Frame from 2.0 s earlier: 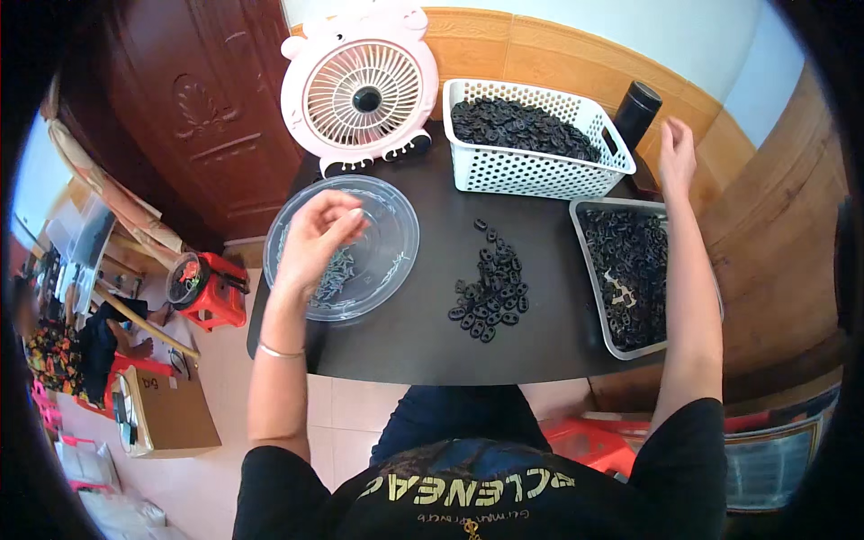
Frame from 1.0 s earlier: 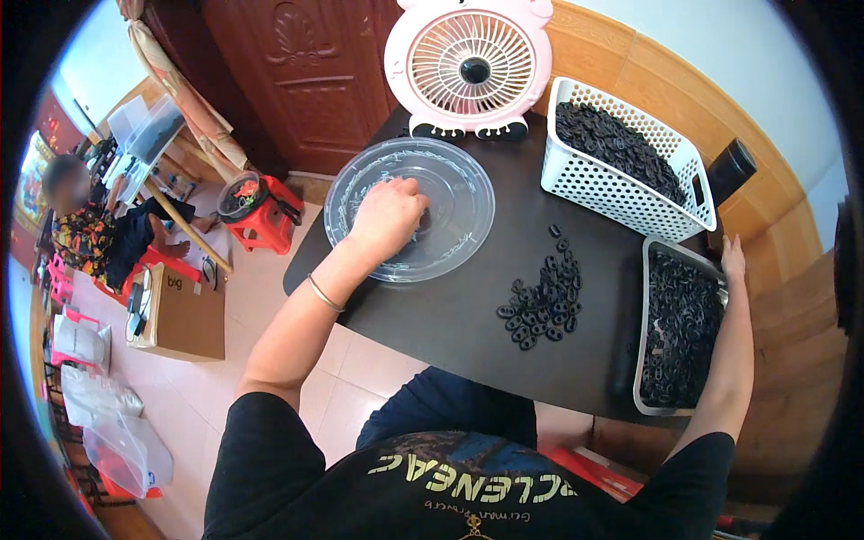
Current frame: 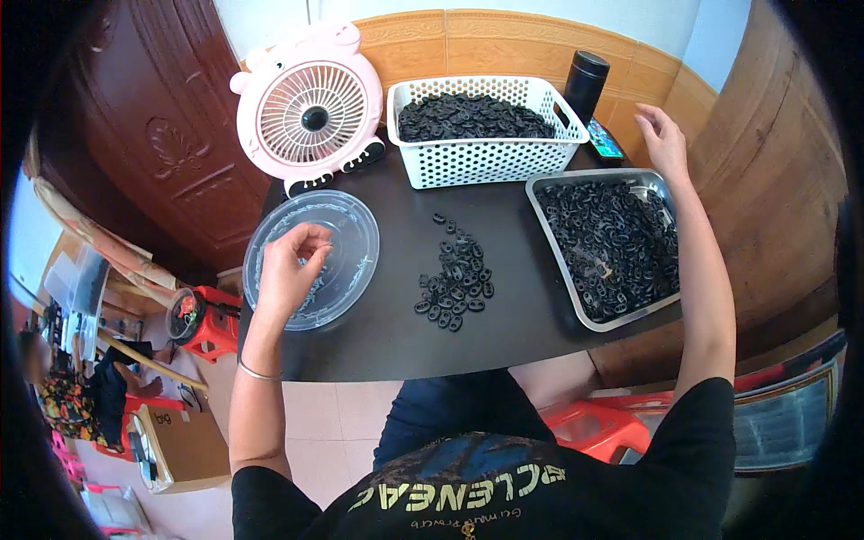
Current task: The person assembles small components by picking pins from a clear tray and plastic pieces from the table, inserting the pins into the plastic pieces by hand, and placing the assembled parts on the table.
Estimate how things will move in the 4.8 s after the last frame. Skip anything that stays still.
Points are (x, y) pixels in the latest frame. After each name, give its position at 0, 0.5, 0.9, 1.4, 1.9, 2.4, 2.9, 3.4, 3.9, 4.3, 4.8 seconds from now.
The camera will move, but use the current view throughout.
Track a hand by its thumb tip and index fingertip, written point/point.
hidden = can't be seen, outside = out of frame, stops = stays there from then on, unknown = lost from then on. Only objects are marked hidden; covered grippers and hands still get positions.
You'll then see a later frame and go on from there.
small metal pins: hidden (401, 230) hidden hidden hidden (424, 224) stops
left hand: (327, 246)/(328, 236) (397, 226)/(402, 219) (423, 186)/(428, 184) (398, 188)/(404, 191) (394, 197)/(402, 221) (419, 218)/(426, 219) (421, 221)/(426, 226) (422, 221)/(426, 225) (426, 227)/(428, 224) (419, 216)/(421, 213) (422, 223)/(425, 227)
right hand: (645, 113)/(644, 102) (482, 234)/(474, 218) (444, 278)/(432, 265) (434, 272)/(432, 257) (432, 260)/(429, 250) (444, 225)/(437, 212) (440, 226)/(435, 199) (439, 227)/(435, 213) stops

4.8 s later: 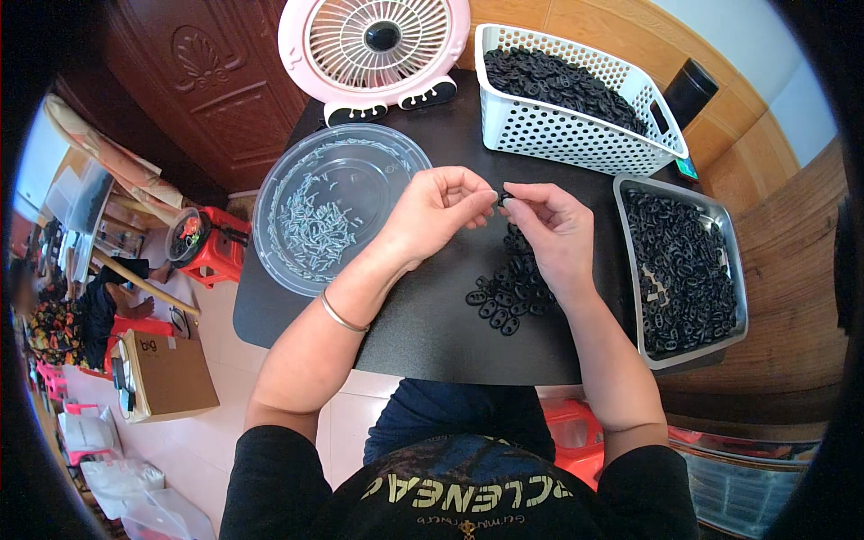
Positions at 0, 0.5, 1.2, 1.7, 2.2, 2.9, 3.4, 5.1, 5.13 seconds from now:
left hand: (497, 193)/(498, 199) (500, 193)/(497, 180) (492, 187)/(491, 184) (498, 195)/(502, 191) (499, 189)/(499, 183) (408, 148)/(410, 133) (411, 179)/(410, 145) (430, 409)/(415, 376) (435, 411)/(425, 378)
right hand: (514, 202)/(512, 184) (516, 194)/(510, 174) (519, 193)/(517, 175) (517, 197)/(516, 192) (523, 188)/(519, 182) (528, 183)/(531, 188) (520, 183)/(516, 178) (530, 168)/(525, 160) (530, 169)/(525, 160)

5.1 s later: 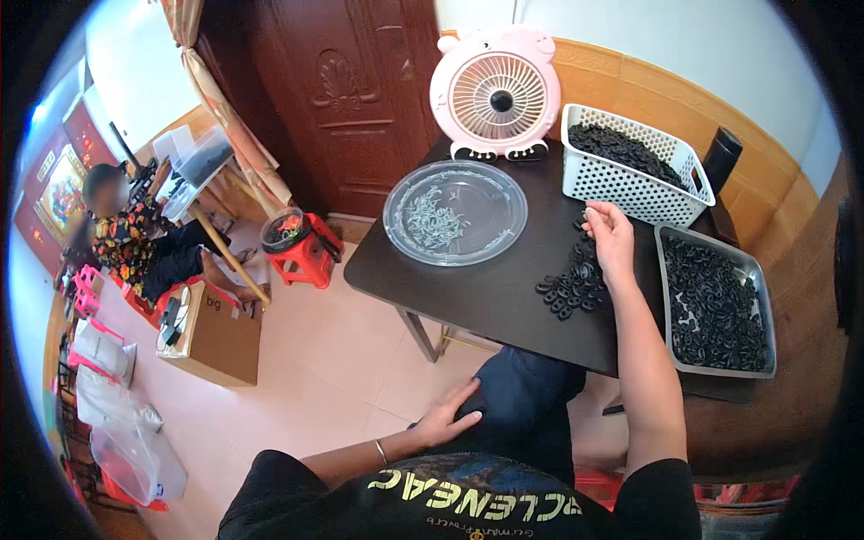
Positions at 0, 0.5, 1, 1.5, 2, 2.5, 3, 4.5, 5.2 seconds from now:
black oval plastic piece: hidden hidden hidden hidden (589, 212) (567, 218) stops
left hand: (479, 408)/(478, 380) (516, 369)/(538, 379) (573, 338)/(595, 326) (568, 234)/(576, 225) (571, 233)/(576, 219) (555, 212)/(560, 203) (556, 212)/(560, 203) (562, 217)/(569, 208) (558, 211)/(557, 209)
right hand: (592, 207)/(590, 202) (589, 208)/(588, 203) (616, 197)/(616, 192) (611, 199)/(611, 195) (598, 204)/(598, 198) (579, 216)/(576, 205) (576, 219)/(575, 209) (572, 222)/(576, 219) (563, 229)/(566, 206)

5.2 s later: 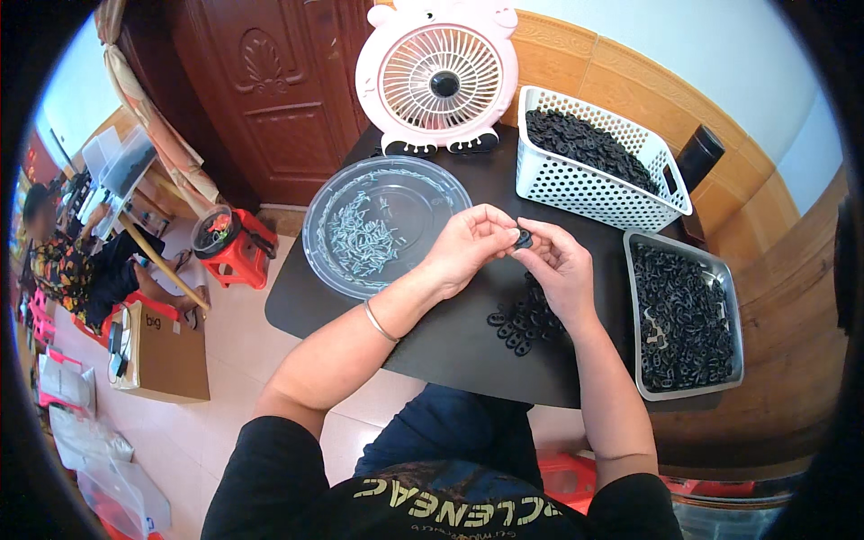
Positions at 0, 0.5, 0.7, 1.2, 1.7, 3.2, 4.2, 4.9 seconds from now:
left hand: (517, 227)/(515, 223) (521, 238)/(511, 236) (521, 241)/(510, 235) (520, 232)/(514, 221) (519, 234)/(514, 228) (381, 196)/(388, 192) (380, 199)/(385, 194) (477, 215)/(481, 207)
right hand: (522, 247)/(526, 219) (516, 262)/(523, 238) (516, 261)/(525, 240) (518, 254)/(524, 228) (518, 255)/(524, 235) (564, 243)/(563, 235) (555, 248)/(557, 233) (549, 237)/(548, 222)

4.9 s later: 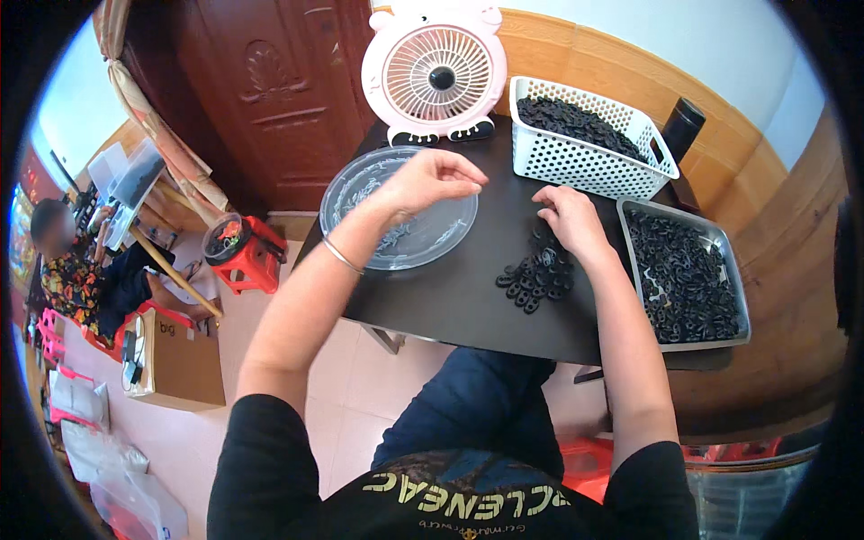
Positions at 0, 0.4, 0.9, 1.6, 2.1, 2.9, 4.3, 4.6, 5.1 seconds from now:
black oval plastic piece: hidden hidden hidden (529, 212) (524, 195) (526, 194) (524, 192) (519, 196) (518, 197)
left hand: (479, 189)/(482, 182) (509, 168)/(515, 162) (500, 171)/(507, 166) (506, 178)/(513, 177) (512, 189)/(519, 184) (511, 184)/(514, 195) stops
right hand: (548, 211)/(545, 197) (544, 217)/(542, 211) (546, 235)/(541, 228) (537, 211)/(536, 206) (536, 194)/(530, 191) (534, 193)/(532, 189) (532, 193)/(532, 191) (528, 196)/(528, 195) (525, 198)/(525, 195)

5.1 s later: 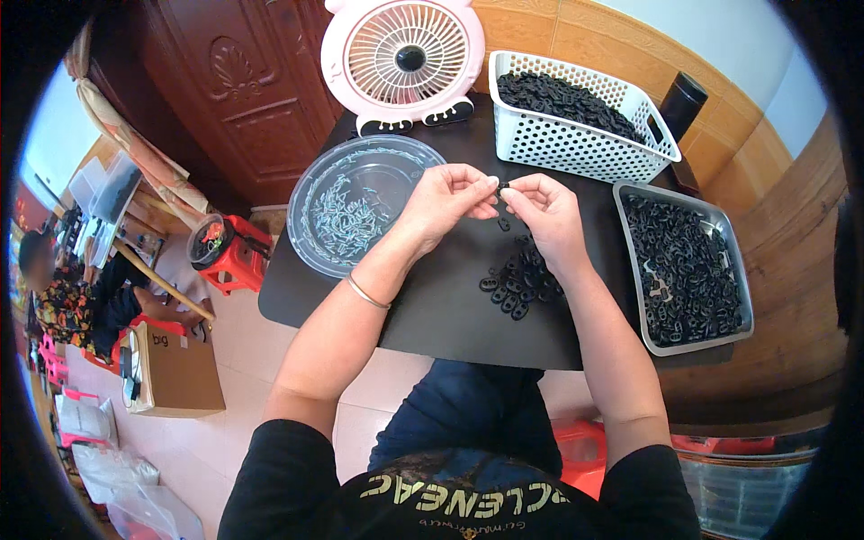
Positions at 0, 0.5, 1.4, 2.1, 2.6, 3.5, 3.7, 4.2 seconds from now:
black oval plastic piece: (502, 188) (507, 186) (550, 166) (533, 175) (528, 191) (521, 198) stops
black oval plastic piece: hidden hidden hidden (520, 205) (498, 182) (513, 195) (514, 195) (515, 202)
small metal pins: (497, 189) (503, 188) hidden hidden (523, 191) hidden hidden hidden
left hand: (497, 177)/(497, 184) (504, 187)/(503, 185) (524, 222)/(543, 205) (513, 210)/(523, 201) (494, 178)/(494, 172) (511, 199)/(517, 181) (511, 199)/(518, 181) (510, 193)/(516, 189)
right hand: (511, 189)/(511, 185) (515, 188)/(515, 187) (556, 165)/(554, 154) (541, 174)/(540, 163) (536, 192)/(537, 179) (526, 202)/(530, 191) (528, 201)/(533, 194) (523, 208)/(529, 201)

